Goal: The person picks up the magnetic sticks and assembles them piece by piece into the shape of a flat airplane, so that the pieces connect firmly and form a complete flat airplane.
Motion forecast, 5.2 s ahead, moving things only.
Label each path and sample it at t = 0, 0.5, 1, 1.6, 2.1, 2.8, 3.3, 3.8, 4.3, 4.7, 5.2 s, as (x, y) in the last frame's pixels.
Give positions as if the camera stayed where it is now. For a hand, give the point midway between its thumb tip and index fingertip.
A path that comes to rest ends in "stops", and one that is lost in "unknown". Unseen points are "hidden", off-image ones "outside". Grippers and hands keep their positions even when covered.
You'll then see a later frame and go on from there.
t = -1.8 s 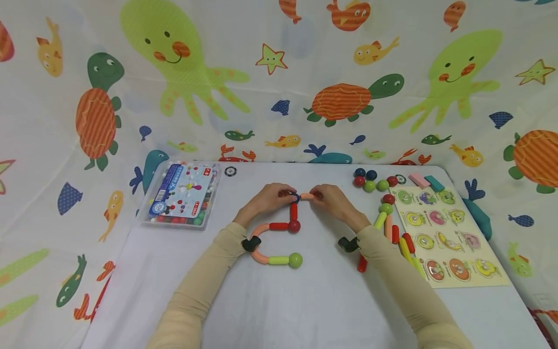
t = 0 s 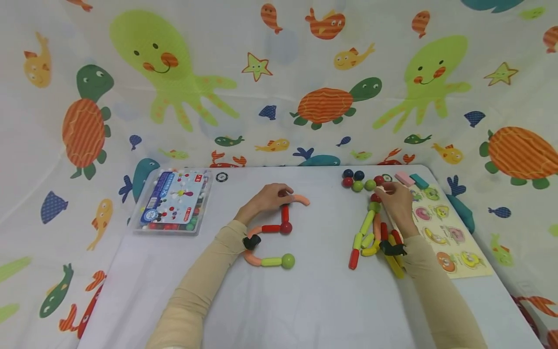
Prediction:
red magnetic ball: (376, 198) (375, 197) (378, 187) (326, 194) (311, 202) stops
long lime green stick: (367, 223) (367, 223) (367, 223) (367, 223) (367, 223) (367, 223) (367, 223) (367, 223) (366, 217) (363, 213) (366, 211)
green magnetic ball: (373, 207) (373, 207) (373, 207) (373, 207) (373, 207) (373, 207) (373, 207) (373, 207) (373, 207) (366, 204) (362, 204)
left hand: (289, 197) (292, 197) (291, 197) (291, 196) (290, 195) (289, 195) (276, 192) (268, 201) (273, 208) (275, 212) (275, 212)
right hand: (376, 187) (372, 196) (369, 186) (323, 194) (308, 203) (308, 204) (341, 192) (368, 213) (362, 219) (360, 216) (362, 214)

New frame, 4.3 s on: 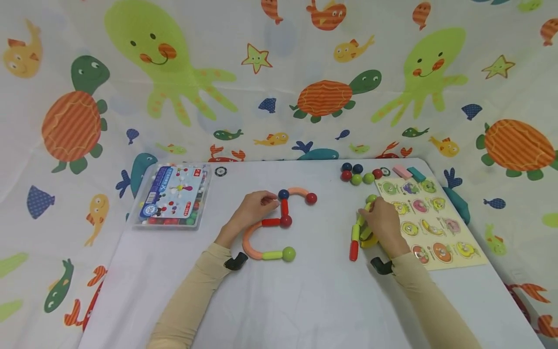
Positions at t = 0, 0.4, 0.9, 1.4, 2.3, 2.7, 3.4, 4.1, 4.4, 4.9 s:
long lime green stick: (366, 209) (363, 206) (366, 204) (374, 201) (313, 214) (313, 213) (314, 211) (315, 215) stops
green magnetic ball: (371, 200) (365, 197) (362, 196) (339, 206) stops
left hand: (273, 202) (275, 206) (276, 206) (276, 207) (279, 212) (280, 217) (281, 219) (297, 205) (309, 209) (315, 215)
right hand: (361, 212) (359, 209) (361, 207) (363, 203) (308, 209) (308, 208) (307, 208) (333, 193) (334, 200) (328, 205)

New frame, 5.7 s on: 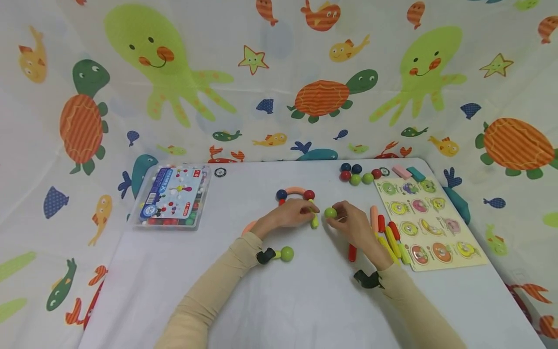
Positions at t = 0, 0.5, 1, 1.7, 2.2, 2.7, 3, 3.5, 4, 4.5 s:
long lime green stick: (314, 218) (315, 217) (314, 217) (311, 206) stops
green magnetic ball: (330, 213) (320, 230) (317, 232) (318, 231) (318, 231) (318, 231) (318, 231) (318, 231) hidden hidden
short red stick: (394, 231) (394, 231) (394, 231) (394, 227) (393, 225) (394, 222) (397, 212) (329, 205) (300, 217) (295, 219)
left hand: (312, 215) (312, 214) (312, 215) (290, 209) (286, 216) (283, 220) stops
right hand: (325, 215) (317, 234) (313, 235) (380, 209) (391, 226) (388, 227) (389, 213) (323, 207) (293, 221) (289, 222)

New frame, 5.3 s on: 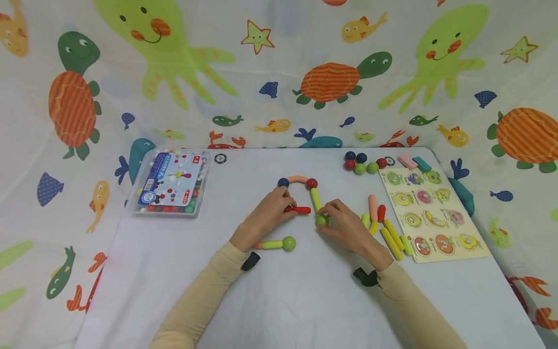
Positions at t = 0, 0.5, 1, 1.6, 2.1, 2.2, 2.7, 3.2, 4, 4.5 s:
magnetic stick and ball assembly: (274, 244) (273, 245) (278, 211) (269, 207) (259, 187) (258, 185) stops
short curved peach stick: (297, 178) (296, 175) (296, 174) (292, 172) (282, 155) (281, 153) stops
red magnetic ball: (311, 184) (309, 178) (309, 176) (305, 174) (296, 157) (294, 154) stops
long lime green stick: (316, 201) (312, 195) (312, 194) (308, 190) (298, 172) (296, 170) stops
green magnetic ball: (321, 221) (316, 213) (316, 212) (311, 208) (300, 188) (299, 185) stops
short red stick: (302, 209) (302, 211) (301, 211) (296, 208) (286, 188) (285, 186) stops
left hand: (292, 213) (291, 212) (284, 215) (265, 244) (254, 218) (253, 217) (253, 214) (256, 213) (264, 211) (264, 211)
right hand: (314, 223) (308, 215) (308, 215) (303, 210) (292, 190) (290, 188) (288, 185) (304, 178) (379, 211) (376, 210)

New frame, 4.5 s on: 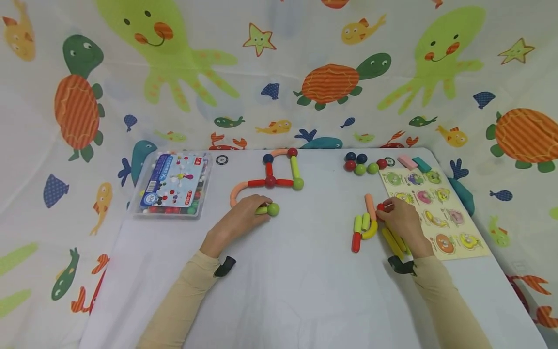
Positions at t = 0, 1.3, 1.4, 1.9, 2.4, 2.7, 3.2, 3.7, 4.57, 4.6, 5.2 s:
short red stick: (382, 207) (282, 214) (281, 215) (275, 221) (274, 224) stops
red magnetic ball: (382, 164) (382, 164) (382, 164) (382, 164) (382, 164) (382, 164) (381, 163) (381, 163) (369, 158) (367, 159) (300, 212)
left hand: (266, 211) (264, 208) (264, 208) (265, 210) (266, 211) (262, 210) (263, 221) (268, 226) stops
right hand: (377, 210) (275, 218) (274, 218) (269, 222) (269, 223) (287, 209) (366, 164) (380, 161) (364, 157) (361, 158) (295, 214)

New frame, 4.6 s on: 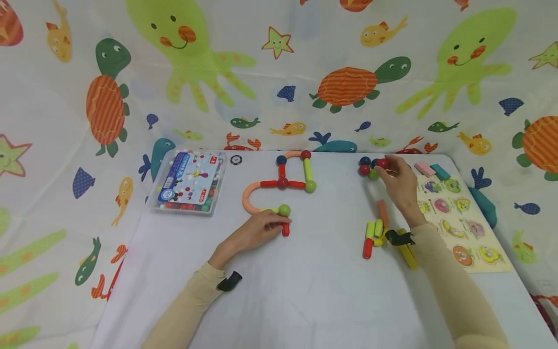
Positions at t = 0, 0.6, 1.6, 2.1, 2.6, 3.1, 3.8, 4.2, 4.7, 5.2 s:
red magnetic ball: (382, 164) (311, 215) (287, 240) stops
curved yellow stick: (383, 238) (383, 238) (383, 238) (383, 238) (383, 238) (383, 238) (383, 238) (383, 238) (389, 229) (384, 237)
left hand: (280, 228) (280, 227) (279, 226) (279, 226) (279, 233) (280, 243) stops
right hand: (376, 163) (306, 216) (282, 243) (280, 244) (282, 245) (320, 227) (364, 244) (361, 246) (362, 241) (380, 239)

